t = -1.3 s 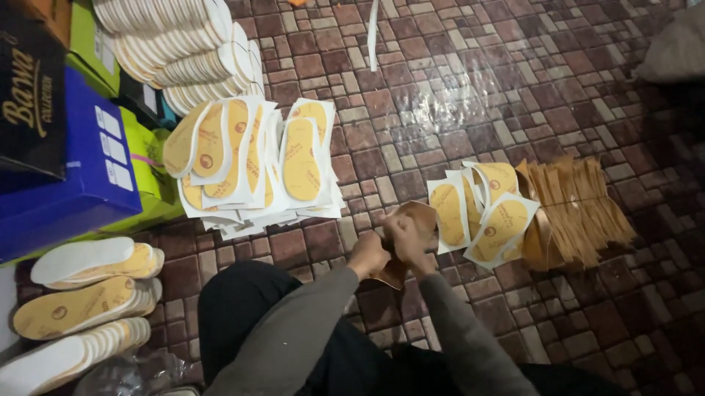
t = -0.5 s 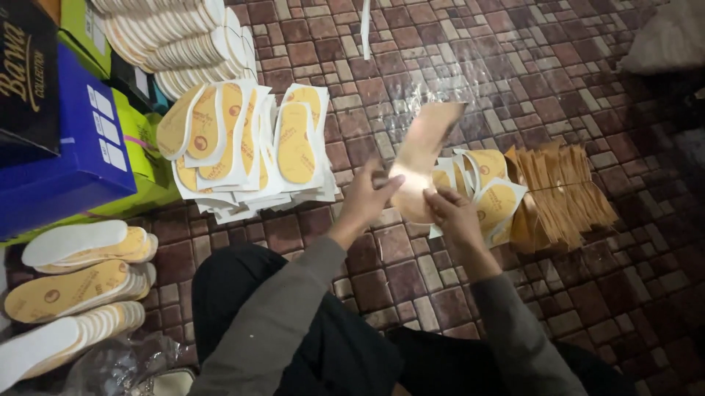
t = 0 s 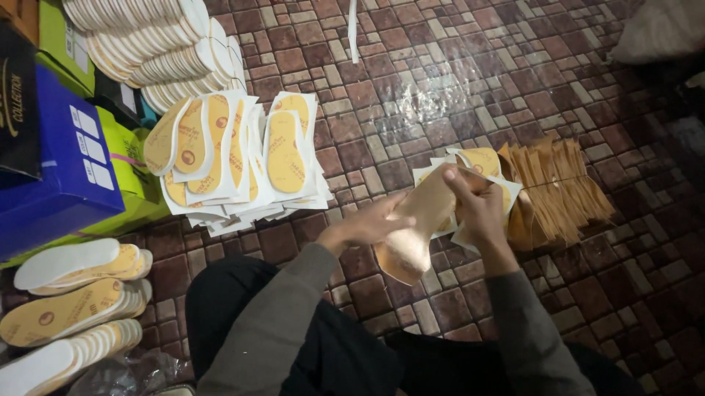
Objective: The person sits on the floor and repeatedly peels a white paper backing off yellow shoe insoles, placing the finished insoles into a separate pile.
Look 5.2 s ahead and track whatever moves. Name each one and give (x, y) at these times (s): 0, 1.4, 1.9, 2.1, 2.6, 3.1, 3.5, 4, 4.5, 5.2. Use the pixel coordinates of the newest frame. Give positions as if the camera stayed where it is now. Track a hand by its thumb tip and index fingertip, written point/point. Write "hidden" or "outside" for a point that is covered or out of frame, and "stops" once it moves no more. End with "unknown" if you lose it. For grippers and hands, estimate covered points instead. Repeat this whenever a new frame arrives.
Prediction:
yellow insole on bronze-and-white sheet: (419, 223) (378, 228) (382, 220) (376, 217) (382, 205) (378, 217) (379, 217) (407, 191) (419, 181) (451, 202)
left hand: (412, 225)/(413, 198) (364, 235)/(356, 229) (377, 234)/(360, 232) (372, 230)/(359, 230) (362, 232)/(358, 237) (368, 227)/(357, 230) (365, 210)/(363, 216) (398, 181)/(393, 181) (406, 187)/(401, 179) (388, 224)/(380, 215)
right hand: (447, 182)/(448, 190) (414, 187)/(416, 178) (375, 181)/(377, 198) (378, 159)/(382, 177) (350, 204)/(355, 219) (366, 164)/(367, 180) (385, 183)/(379, 186) (398, 205)/(409, 210) (421, 186)/(426, 189) (382, 174)/(399, 152)

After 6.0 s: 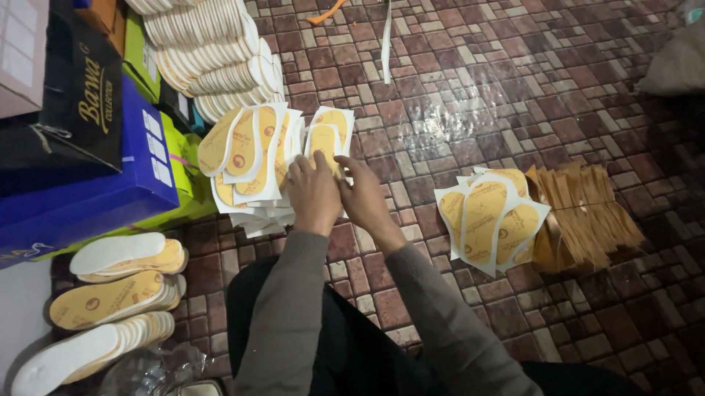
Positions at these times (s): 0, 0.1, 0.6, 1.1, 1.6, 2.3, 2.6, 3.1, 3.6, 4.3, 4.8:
small yellow insole on bronze-and-white sheet: (322, 154) (324, 154) (403, 167) (433, 227) (439, 233) (449, 234) (448, 236) (448, 240) (450, 238) (446, 240) (444, 233)
left hand: (333, 181)/(316, 154) (342, 185)/(325, 160) (404, 200)/(398, 158) (448, 235)/(433, 200) (432, 238)/(435, 206) (453, 236)/(460, 232) (454, 234)/(460, 230) (453, 242)/(458, 238) (457, 248)/(460, 239) (452, 247)/(456, 240) (446, 242)/(450, 226)
right hand: (343, 182)/(336, 156) (346, 186)/(338, 156) (416, 226)/(404, 189) (452, 208)/(461, 192) (464, 203)/(468, 200) (468, 194)/(468, 175) (464, 200)/(461, 194) (464, 207)/(461, 190) (486, 197)/(490, 170) (481, 203)/(504, 171) (457, 217)/(467, 185)

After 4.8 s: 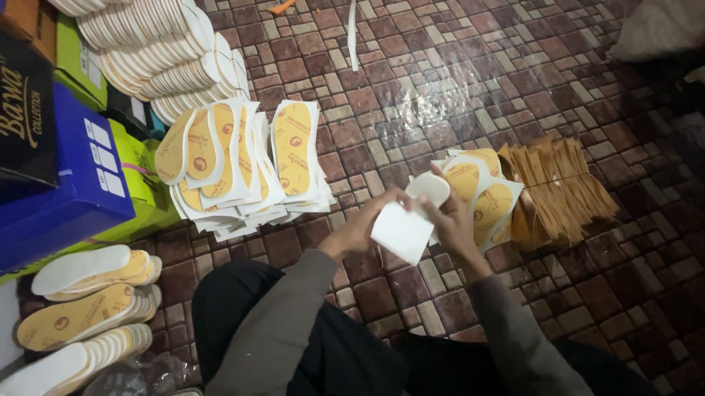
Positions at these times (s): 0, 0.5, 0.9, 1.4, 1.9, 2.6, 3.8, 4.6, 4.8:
small yellow insole on bronze-and-white sheet: (411, 218) (395, 232) (388, 245) (392, 236) (393, 236) (396, 231) (407, 196) (406, 213) (418, 230)
left hand: (408, 227)/(413, 210) (384, 243)/(374, 240) (390, 245)/(376, 248) (400, 261)/(383, 258) (392, 247)/(385, 256) (370, 212)/(371, 206) (392, 191)/(398, 176) (403, 218)/(406, 184) (416, 229)/(421, 193)
right hand: (419, 200)/(428, 167) (429, 186)/(417, 184) (371, 200)/(374, 214) (371, 210)/(377, 226) (382, 180)/(390, 202) (406, 224)/(404, 204) (413, 203)/(422, 172) (420, 213)/(417, 210) (437, 184)/(440, 176)

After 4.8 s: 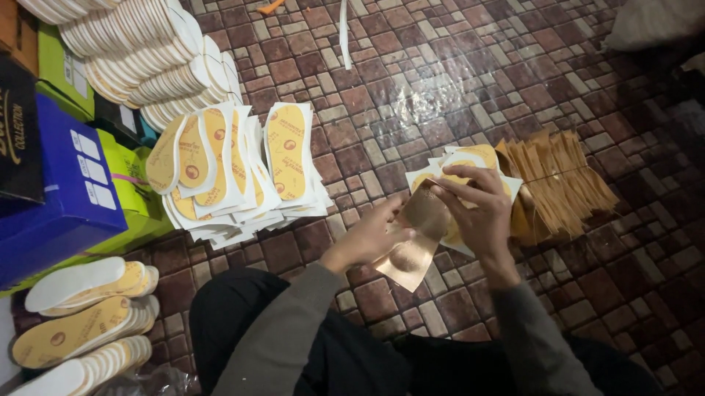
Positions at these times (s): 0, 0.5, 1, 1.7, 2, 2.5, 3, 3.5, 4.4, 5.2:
small yellow insole on bronze-and-white sheet: (418, 234) (407, 238) (389, 233) (386, 227) (387, 233) (384, 234) (382, 237) (392, 229) (422, 204) (422, 204)
yellow insole on white rectangular sheet: (287, 152) (287, 152) (287, 152) (287, 152) (287, 152) (287, 152) (287, 152) (287, 152) (282, 146) (392, 201)
left hand: (415, 234)/(419, 196) (404, 239)/(407, 203) (379, 244)/(349, 220) (380, 236)/(363, 230) (377, 238)/(371, 243) (373, 240)/(369, 243) (375, 241)/(369, 240) (389, 220)/(381, 220) (304, 177)/(285, 151) (366, 205)/(362, 168)
right hand: (435, 187)/(438, 180) (417, 191)/(424, 186) (398, 193)/(396, 193) (372, 176)/(377, 190) (369, 194)/(371, 207) (377, 205)/(382, 220) (378, 201)/(377, 207) (383, 263)/(381, 220) (410, 217)/(413, 194) (375, 219)/(374, 194)

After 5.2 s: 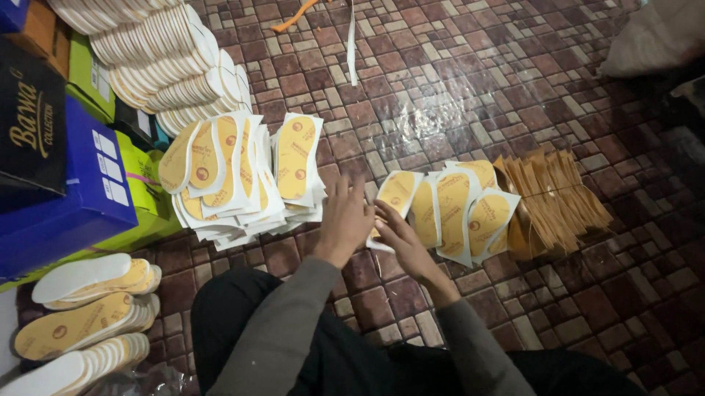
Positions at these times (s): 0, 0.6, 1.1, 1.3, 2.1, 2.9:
yellow insole on bronze-and-white sheet: (453, 212) (453, 212) (453, 212) (453, 212) (482, 176) (475, 178)
small yellow insole on bronze-and-white sheet: (425, 213) (425, 213) (425, 213) (425, 213) (455, 183) (452, 170)
yellow insole on white rectangular sheet: (391, 206) (375, 205) (381, 203) (382, 205) (395, 215) (414, 229)
small pile of yellow insoles on white sheets: (466, 211) (466, 211) (466, 211) (462, 207) (492, 189) (491, 183)
tied bundle of brown sheets: (550, 202) (550, 202) (550, 202) (550, 202) (573, 188) (573, 185)
left hand: (366, 210)/(363, 174) (391, 222)/(367, 205) (377, 209)/(358, 204) (382, 210)/(357, 195) (393, 215)/(378, 201) (424, 219)/(419, 235)
right hand: (375, 221)/(374, 199) (379, 245)/(389, 213) (399, 218)/(397, 208) (421, 223)/(462, 191) (457, 198)/(499, 165) (423, 202)/(441, 177)

